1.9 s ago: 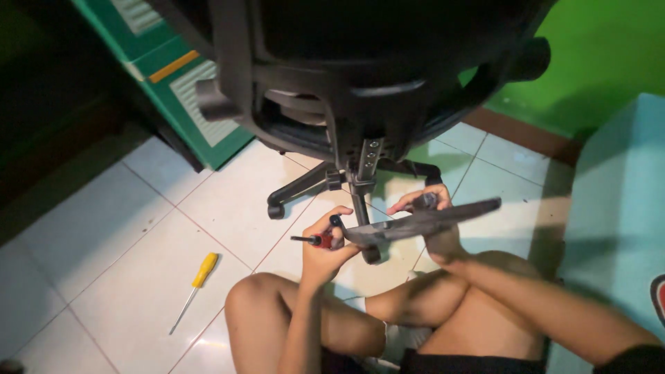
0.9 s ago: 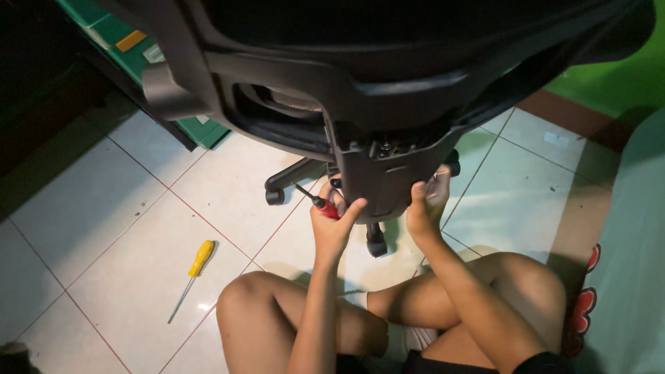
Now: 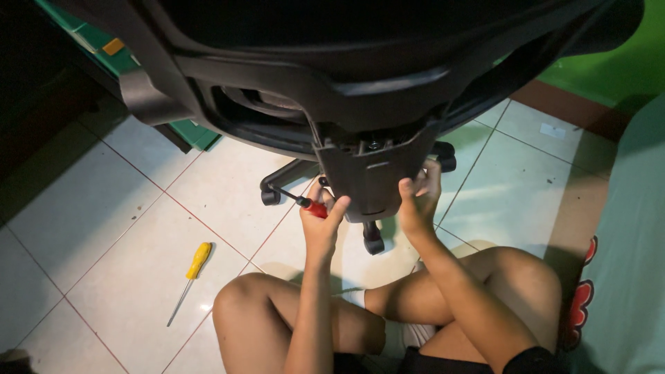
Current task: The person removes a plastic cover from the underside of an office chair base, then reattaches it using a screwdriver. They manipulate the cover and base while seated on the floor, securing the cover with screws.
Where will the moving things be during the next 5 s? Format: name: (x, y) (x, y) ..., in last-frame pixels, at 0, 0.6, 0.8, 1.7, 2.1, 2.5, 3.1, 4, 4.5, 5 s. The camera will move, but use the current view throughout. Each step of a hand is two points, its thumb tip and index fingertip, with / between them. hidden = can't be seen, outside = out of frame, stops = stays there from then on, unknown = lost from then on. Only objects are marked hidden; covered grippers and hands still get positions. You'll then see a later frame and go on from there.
black plastic cover: (374, 180) (375, 165) (377, 162) (374, 161) (370, 161) (369, 162) (369, 163) (358, 161) stops
red-handled screwdriver: (311, 206) (304, 196) (305, 190) (300, 187) (298, 183) (311, 181) (306, 187) (308, 178) (300, 180) (302, 175)
black office chair: (374, 78) (374, 78) (374, 78) (374, 78) (374, 78) (374, 78) (374, 78) (367, 76) (374, 78) (359, 76)
left hand: (349, 197)/(337, 176) (344, 186)/(329, 165) (344, 182)/(327, 162) (341, 179)/(328, 180) (339, 177)/(323, 179) (348, 178)/(330, 167) (345, 177)/(331, 165) (343, 172)/(325, 165) (335, 174)/(320, 166) (337, 170)/(314, 167)
right hand: (404, 185)/(414, 163) (404, 175)/(412, 154) (405, 172)/(412, 148) (404, 170)/(413, 144) (428, 177)/(395, 165) (400, 183)/(382, 168) (428, 183)/(370, 172) (403, 178)/(376, 171) (387, 176)/(389, 151) (346, 210)/(356, 194)

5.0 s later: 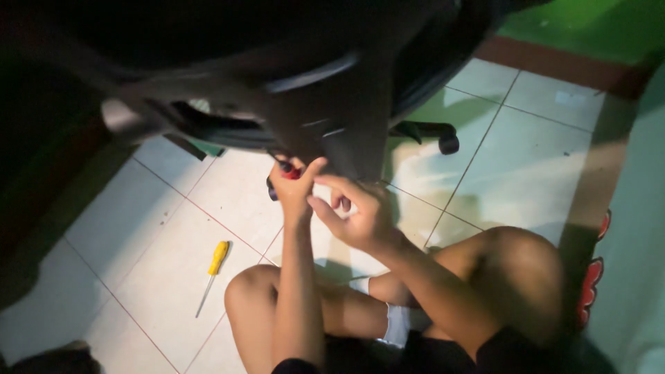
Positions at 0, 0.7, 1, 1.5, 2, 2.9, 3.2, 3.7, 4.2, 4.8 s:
black plastic cover: (338, 143) (353, 134) (329, 149) (287, 186) (279, 178) (261, 169) (262, 171) (273, 172) (268, 171) (276, 173)
red-handled screwdriver: (288, 169) (327, 213) (415, 165) (372, 190) (383, 193) (368, 195) (370, 195) (372, 188) (378, 189) (371, 188)
black office chair: (301, 64) (340, 41) (313, 53) (253, 98) (242, 108) (237, 114) stops
left hand: (321, 159)/(299, 160) (333, 156)/(311, 141) (314, 161)/(294, 144) (271, 207)/(263, 170) (252, 191)/(255, 159) (234, 180)/(243, 150) (238, 186)/(246, 156) (254, 194)/(253, 163) (249, 191)/(250, 162) (254, 195)/(256, 163)
right hand: (320, 199)/(327, 182) (341, 210)/(339, 195) (401, 160)/(400, 150) (343, 191)/(354, 185) (379, 198)/(380, 190) (364, 199)/(362, 188) (365, 198)/(364, 186) (369, 192)/(370, 179) (370, 195)/(375, 179) (369, 190)/(372, 189)

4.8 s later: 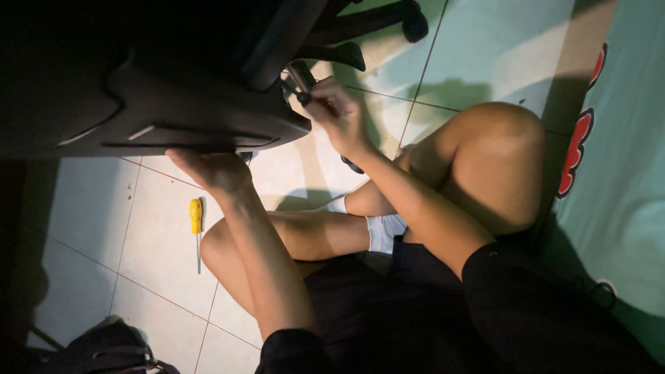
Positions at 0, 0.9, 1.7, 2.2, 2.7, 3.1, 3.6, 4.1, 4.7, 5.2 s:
black plastic cover: (192, 118) (182, 128) (183, 126) (185, 127) (187, 127) (186, 126) (187, 126) (193, 129) stops
red-handled screwdriver: (312, 103) (312, 106) (318, 104) (315, 105) (307, 96) (311, 92) (311, 92) (311, 89) (311, 95) (308, 93)
left hand: (171, 155)/(164, 114) (160, 157)/(152, 110) (141, 160)/(136, 103) (143, 159)/(136, 102) (142, 158)/(137, 99) (143, 159)/(137, 101) (144, 161)/(137, 102) (158, 160)/(145, 110) (164, 159)/(152, 112) (168, 159)/(155, 113)
right hand: (310, 106)/(313, 103) (310, 114)/(309, 97) (309, 114)/(308, 95) (307, 114)/(306, 95) (302, 111)/(304, 92) (305, 105)/(306, 85) (302, 99)/(299, 85) (309, 96)/(301, 87) (316, 84)/(313, 90) (306, 97)/(301, 88)

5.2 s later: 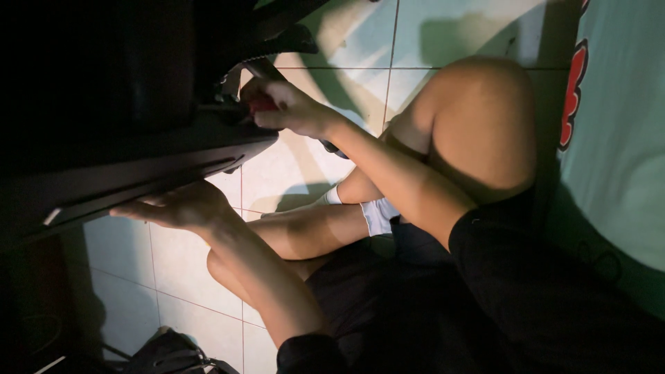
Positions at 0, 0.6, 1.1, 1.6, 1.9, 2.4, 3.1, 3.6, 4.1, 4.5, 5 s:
black plastic cover: (146, 171) (150, 173) (152, 170) (152, 169) (154, 168) (156, 174) (160, 186) (157, 176) (153, 173) (145, 171) (146, 172)
red-handled screwdriver: (253, 106) (259, 100) (261, 103) (263, 102) (261, 102) (269, 104) (274, 120) (270, 114) (269, 108) (265, 113) (261, 111)
left hand: (119, 216)/(98, 169) (124, 219)/(102, 173) (125, 214)/(110, 168) (129, 216)/(112, 171) (135, 215)/(115, 169) (126, 221)/(106, 173) (120, 228)/(84, 178) (111, 230)/(85, 171) (113, 224)/(89, 173) (113, 220)/(90, 171) (118, 214)/(103, 166)
right hand: (252, 111)/(245, 102) (261, 115)/(261, 102) (261, 114)/(261, 110) (262, 109)/(261, 109) (260, 106)/(257, 110) (266, 116)/(264, 108) (264, 139)/(260, 124) (262, 124)/(261, 112) (261, 114)/(260, 109) (255, 135)/(258, 109) (260, 130)/(260, 104)

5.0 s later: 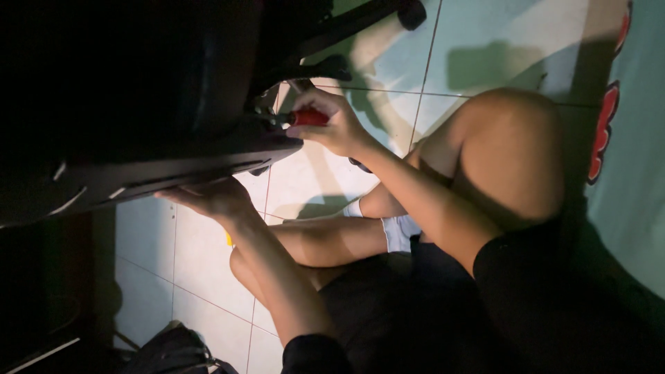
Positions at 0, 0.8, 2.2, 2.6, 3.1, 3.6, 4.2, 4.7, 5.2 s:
black plastic cover: (187, 164) (195, 153) (231, 109) (236, 104) (229, 98) (205, 116) (230, 107) (200, 123) (210, 101)
red-handled screwdriver: (297, 118) (301, 111) (319, 104) (323, 105) (323, 97) (326, 84) outside (359, 107) (321, 133)
black office chair: (140, 81) (140, 81) (153, 46) (170, 32) (157, 37) (129, 40) (151, 88) (133, 151) (115, 179)
left hand: (159, 199)/(151, 156) (171, 184)/(172, 149) (183, 160)/(165, 133) (186, 156)/(167, 134) (195, 151)/(167, 134) (187, 150)/(168, 135) (234, 147)/(200, 130) (221, 135)/(183, 126) (226, 104)/(199, 89)
right hand: (294, 136)/(296, 112) (292, 125)/(296, 108) (300, 119)/(306, 112) (297, 115)/(301, 95) (296, 112)/(299, 91) (287, 96)/(289, 63) outside (333, 83)/(330, 75) (331, 118)/(313, 128)

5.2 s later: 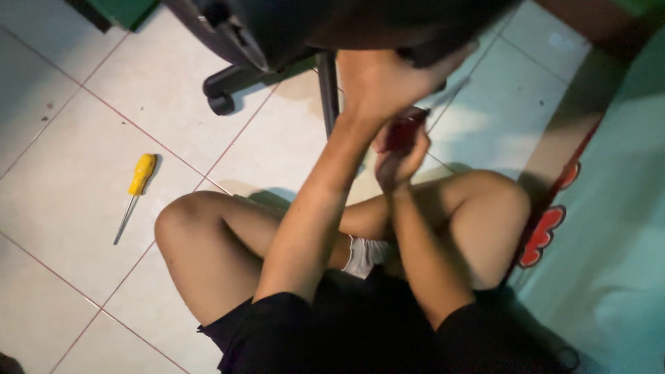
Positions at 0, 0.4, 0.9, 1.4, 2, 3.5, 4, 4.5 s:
black plastic cover: (452, 36) (478, 24) (484, 12) (491, 13) (494, 19) (484, 27) (441, 25) (392, 49)
red-handled screwdriver: (407, 127) (395, 126) (407, 111) (407, 110) (399, 112) hidden (480, 106) (487, 63)
black office chair: (332, 23) (332, 3) outside outside outside outside outside outside
left hand: (473, 51)/(449, 19) (503, 25)/(471, 27) (492, 30)/(463, 7) (492, 34)/(473, 8) (501, 38)/(482, 6) (494, 37)/(472, 14) (417, 57)/(393, 43) (367, 79)/(343, 67)
right hand: (428, 121)/(403, 118) (400, 105)/(396, 96) (401, 91)/(397, 86) (398, 90)/(406, 74) (406, 87)/(394, 85) (401, 99)/(394, 97) (469, 86)/(449, 90) (430, 69)/(437, 26)

